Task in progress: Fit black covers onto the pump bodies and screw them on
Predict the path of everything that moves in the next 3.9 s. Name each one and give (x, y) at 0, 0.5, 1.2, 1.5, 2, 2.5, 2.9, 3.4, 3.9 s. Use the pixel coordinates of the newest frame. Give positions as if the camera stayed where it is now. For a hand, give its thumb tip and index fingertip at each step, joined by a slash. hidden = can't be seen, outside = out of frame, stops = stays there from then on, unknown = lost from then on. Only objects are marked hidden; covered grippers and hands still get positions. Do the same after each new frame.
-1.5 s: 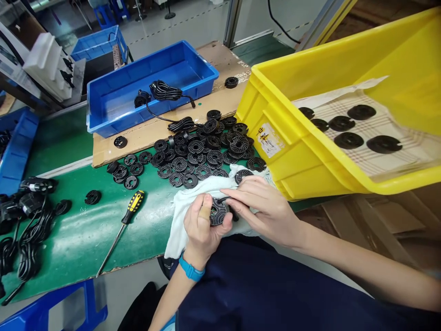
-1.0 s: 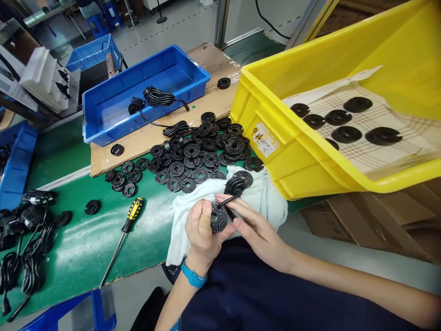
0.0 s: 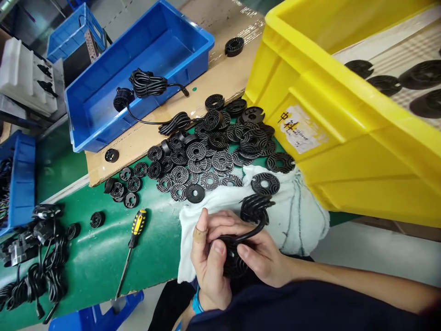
black pump with round cover and bundled cord: (234, 257) (226, 258) (227, 252) (225, 247) (224, 250) (229, 253) (224, 255) (227, 253) (225, 250)
yellow and black screwdriver: (133, 241) (133, 241) (133, 241) (133, 241) (132, 241) (193, 274) (162, 311) (194, 271) (165, 303)
left hand: (218, 244)/(206, 212) (212, 252)/(194, 208) (190, 307)/(173, 234) (250, 256)/(216, 228) (131, 243)/(126, 239) (191, 304)/(184, 274) outside/(154, 307) (199, 296)/(187, 262) (182, 321)/(164, 292)
right hand: (234, 249)/(208, 241) (234, 252)/(208, 242) (233, 242)/(211, 242) (225, 234)/(209, 230) (225, 239)/(212, 241) (228, 245)/(212, 241) (228, 249)/(207, 241) (227, 244)/(210, 222) (232, 246)/(209, 225)

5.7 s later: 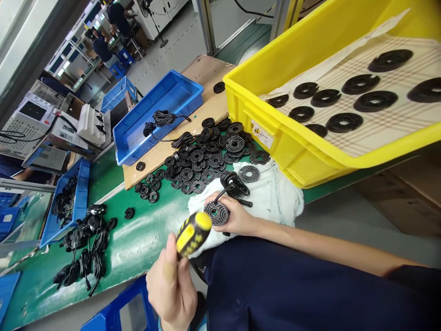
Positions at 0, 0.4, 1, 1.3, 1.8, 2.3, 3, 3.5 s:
black pump with round cover and bundled cord: (216, 213) (217, 213) (217, 213) (219, 212) (216, 212) (215, 209) (161, 190) (130, 198)
yellow and black screwdriver: (179, 251) (168, 240) (159, 232) stops
right hand: (212, 223)/(207, 207) (211, 222)/(208, 207) (227, 213)/(204, 198) (232, 178)/(211, 182) (224, 234)/(214, 229) (215, 233)/(220, 236) (160, 216)/(159, 213) (135, 209)/(133, 214)

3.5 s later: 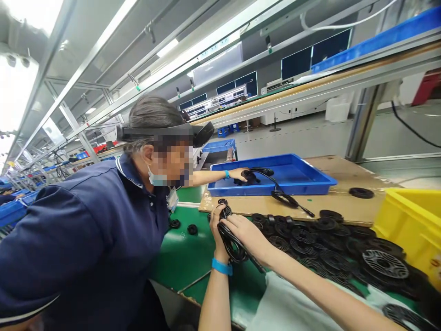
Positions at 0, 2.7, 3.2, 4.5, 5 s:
black pump with round cover and bundled cord: (225, 214) (208, 215) (201, 217) (172, 249) (171, 245)
left hand: (223, 217)/(224, 207) (213, 213)/(208, 208) (211, 215)/(206, 208) (177, 248)/(170, 243) (168, 239)/(164, 237)
right hand: (227, 226)/(220, 227) (199, 197)/(204, 199) (196, 213)/(210, 224) (172, 209)/(175, 206) (173, 209)/(175, 206)

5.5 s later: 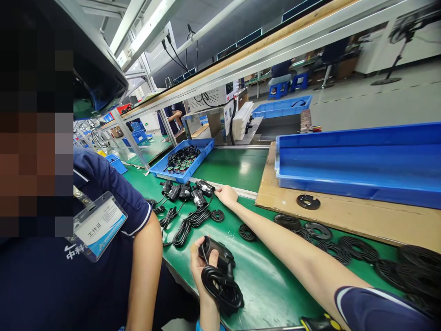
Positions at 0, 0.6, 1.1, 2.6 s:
left hand: (209, 247)/(202, 239) (211, 250)/(201, 240) (210, 251)/(204, 242) (225, 256)/(219, 243)
right hand: (213, 192)/(217, 190) (212, 192)/(216, 189) (210, 192)/(214, 190) (217, 238)/(217, 244)

